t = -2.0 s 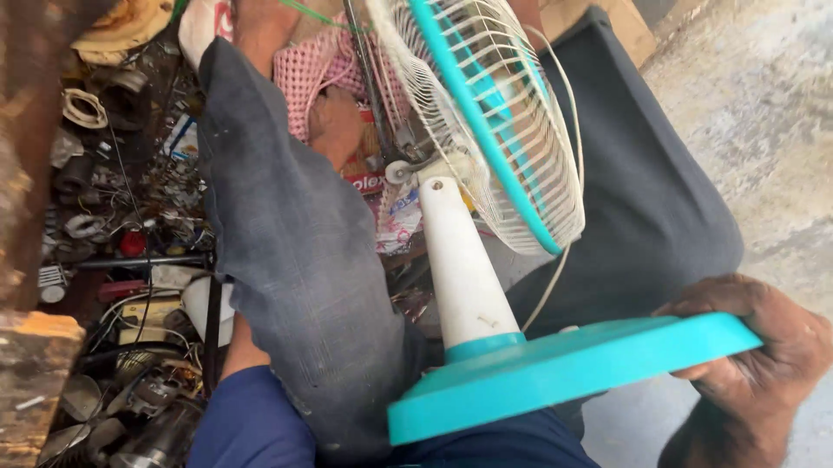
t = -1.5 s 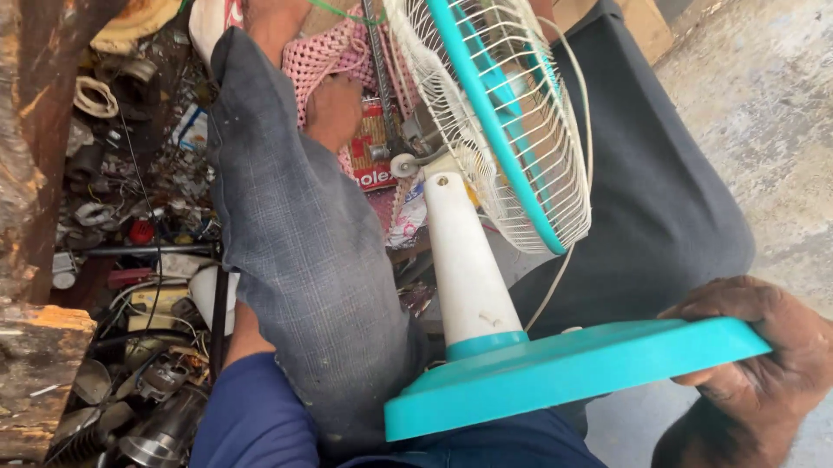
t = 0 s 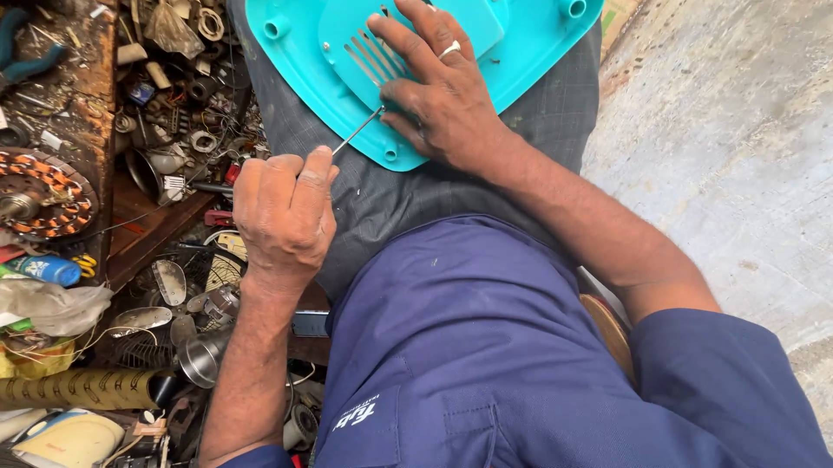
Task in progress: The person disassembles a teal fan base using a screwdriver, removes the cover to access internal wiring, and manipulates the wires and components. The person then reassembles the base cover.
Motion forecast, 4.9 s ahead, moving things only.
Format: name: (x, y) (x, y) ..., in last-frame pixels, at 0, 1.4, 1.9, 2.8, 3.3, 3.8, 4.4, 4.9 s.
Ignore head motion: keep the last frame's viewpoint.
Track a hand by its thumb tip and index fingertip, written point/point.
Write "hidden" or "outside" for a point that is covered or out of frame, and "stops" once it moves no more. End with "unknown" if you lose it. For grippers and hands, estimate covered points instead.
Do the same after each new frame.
teal and white table fan: (404, 45) (410, 78) stops
left hand: (336, 167)/(324, 149) (357, 161)/(350, 144) (393, 151)/(382, 110) (395, 125)/(381, 117) (406, 115)/(369, 93) (385, 96)/(377, 93) (390, 118)/(388, 122) (387, 148)/(367, 123)
right hand: (392, 120)/(397, 103) (334, 177)/(310, 141) (341, 225)/(380, 204) (328, 263)/(366, 211) (372, 136)/(383, 120) (299, 170)/(326, 147) (310, 188)/(365, 168) (343, 237)/(386, 184)

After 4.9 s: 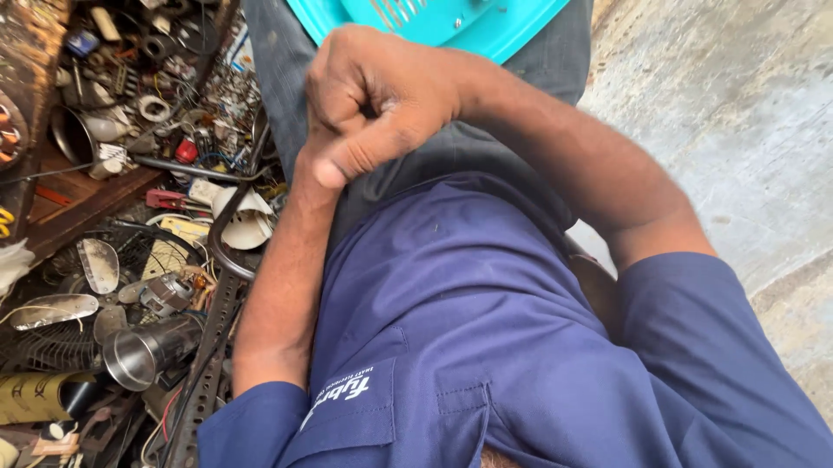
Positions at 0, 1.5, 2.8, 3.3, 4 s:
left hand: (384, 103)/(365, 75) (383, 88)/(358, 67) (392, 58)/(370, 70) (389, 51)/(366, 73) (379, 56)/(377, 57)
right hand: (349, 173)/(398, 120) (307, 124)/(361, 95) (400, 73)/(406, 58) (390, 78)/(391, 53) (390, 79)/(399, 48)

